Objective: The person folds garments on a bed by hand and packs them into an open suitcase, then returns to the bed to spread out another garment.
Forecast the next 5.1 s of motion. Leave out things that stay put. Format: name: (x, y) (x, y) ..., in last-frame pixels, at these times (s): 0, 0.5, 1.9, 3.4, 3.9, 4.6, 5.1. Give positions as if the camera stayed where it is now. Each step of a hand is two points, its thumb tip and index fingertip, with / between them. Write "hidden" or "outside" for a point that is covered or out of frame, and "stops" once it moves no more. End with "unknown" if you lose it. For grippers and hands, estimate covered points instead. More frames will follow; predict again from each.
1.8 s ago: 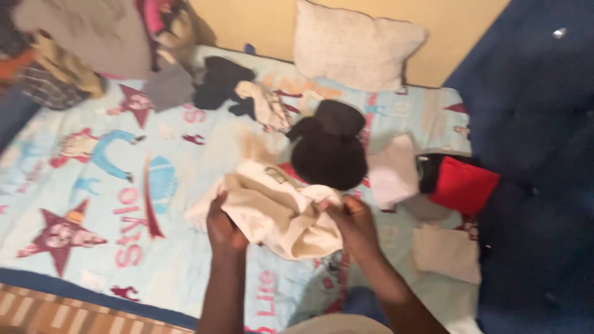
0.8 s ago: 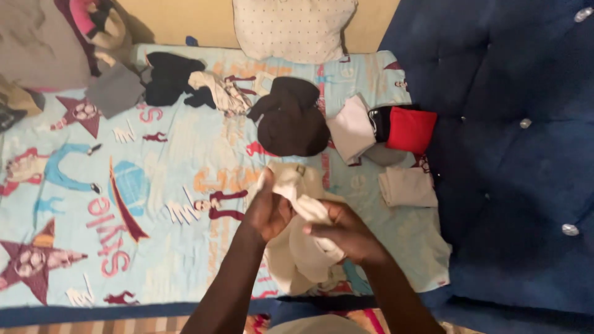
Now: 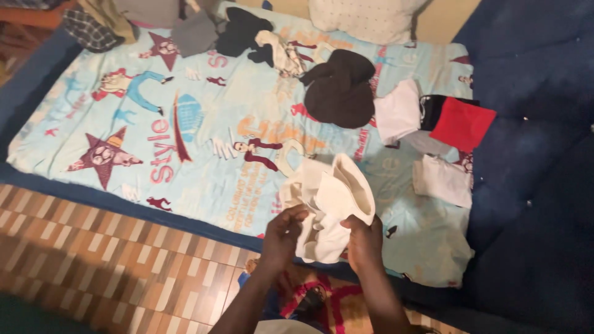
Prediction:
cream long-sleeved polo shirt: (327, 209) (247, 212) (158, 168) (84, 183) (104, 136) (63, 109) (69, 123)
left hand: (300, 226)/(305, 207) (245, 208)/(258, 180) (104, 128)/(123, 124) (15, 150)/(6, 127) (101, 144)/(107, 122) (50, 67)/(54, 58) outside
right hand: (347, 223)/(346, 201) (269, 201)/(258, 184) (207, 178)/(212, 170) (189, 180)/(182, 180) (108, 138)/(114, 118) (63, 105)/(85, 91) (139, 188)/(156, 179)

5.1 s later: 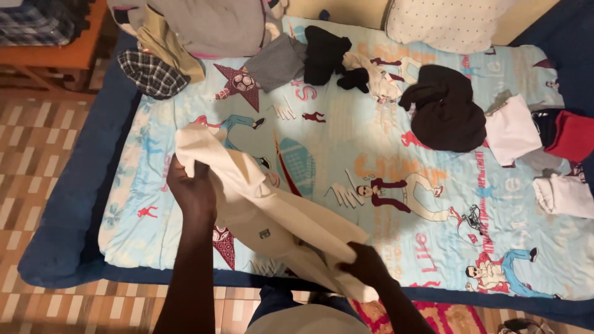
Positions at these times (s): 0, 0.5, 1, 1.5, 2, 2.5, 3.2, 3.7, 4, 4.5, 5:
cream long-sleeved polo shirt: (274, 218) (341, 266) (325, 279) (315, 220) (315, 191) (315, 150) (311, 147) (311, 154) (310, 150) (306, 136) (304, 116)
left hand: (205, 151)/(200, 141) (258, 270)/(268, 249) (214, 196)/(210, 170) (223, 172)/(230, 162) (235, 135)/(235, 132) (271, 100)/(266, 97) (268, 93)/(257, 82) (237, 103)/(223, 104) (230, 99)/(219, 109) (271, 58)/(265, 56) (258, 47)/(256, 47)
right hand: (339, 267)/(344, 250) (421, 256)/(424, 255) (429, 236)/(434, 234) (414, 198)/(417, 190) (402, 159)/(404, 155) (334, 132)/(346, 112) (324, 145)/(345, 120) (392, 107)/(406, 110) (391, 107)/(408, 108) (288, 83)/(298, 91) (282, 77)/(290, 81)

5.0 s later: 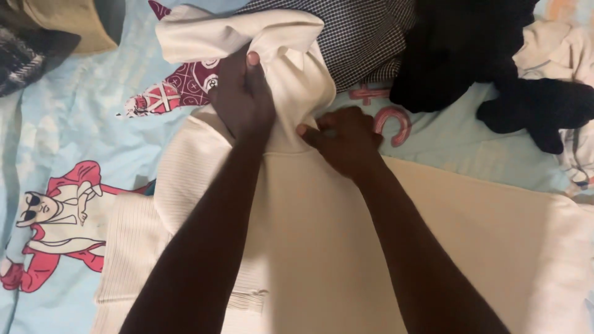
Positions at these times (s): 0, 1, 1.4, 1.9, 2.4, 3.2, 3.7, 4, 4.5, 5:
cream long-sleeved polo shirt: (334, 260) (315, 298) (302, 325) (294, 312) (298, 328) outside outside outside outside outside
left hand: (251, 56)/(251, 46) (88, 253)/(93, 248) (142, 282)/(139, 289) (115, 284)/(95, 272) (96, 302)/(103, 287) outside outside outside outside outside
right hand: (307, 127)/(323, 133) (352, 228)/(386, 196) (206, 277)/(226, 242) (210, 277)/(227, 243) (218, 284)/(233, 246) outside outside outside outside outside

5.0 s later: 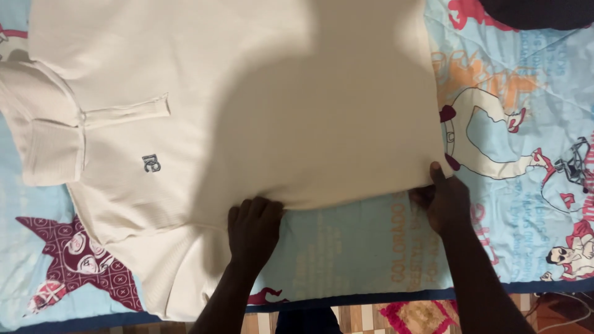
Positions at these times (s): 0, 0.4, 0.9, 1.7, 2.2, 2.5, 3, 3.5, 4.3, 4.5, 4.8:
cream long-sleeved polo shirt: (246, 107) (239, 109) (217, 114) (138, 85) (144, 88) (142, 90) (155, 91) (179, 80) (164, 74) (167, 56) (174, 51)
left hand: (281, 213)/(278, 210) (214, 214)/(205, 199) (82, 218)/(92, 229) (39, 171)/(19, 163) (34, 194)/(60, 202) (50, 191)/(67, 200) (25, 139)/(21, 142) (111, 206)/(122, 210) (71, 98)/(37, 72) (41, 63)/(16, 40) outside
right hand: (436, 168)/(428, 177) (417, 168)/(434, 158) (107, 189)/(98, 144) (100, 111)/(103, 100) (19, 131)/(19, 127) (124, 159)/(118, 118) (156, 149)/(158, 109) (154, 147)/(155, 107) (139, 114)/(148, 89) (95, 47)/(90, 0) (93, 35)/outside

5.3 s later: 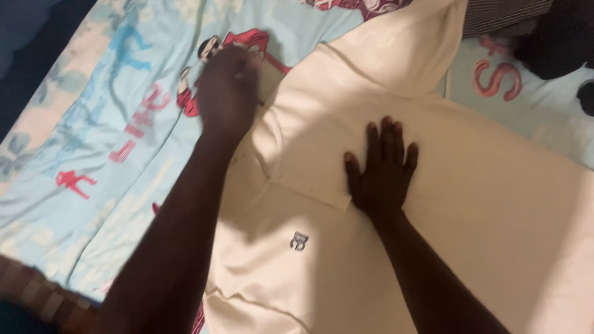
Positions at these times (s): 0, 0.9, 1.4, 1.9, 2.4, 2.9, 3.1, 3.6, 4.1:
cream long-sleeved polo shirt: (399, 218) (355, 240) (364, 242) (380, 246) (389, 241) (395, 259) (406, 252) (426, 235) (449, 202)
left hand: (251, 65)/(248, 66) (211, 205)/(195, 191) (201, 245)/(192, 248) (224, 233)/(211, 231) (302, 277)/(297, 253) (297, 290)/(286, 248) (390, 275)/(397, 236) (364, 177)/(351, 130) (419, 137)/(414, 86)
right hand: (349, 155)/(374, 126) (233, 283)/(237, 242) (221, 287)/(224, 244) (234, 291)/(240, 250) (353, 281)/(384, 255) outside (413, 294)/(452, 270) (590, 285)/outside (503, 176)/(537, 151)

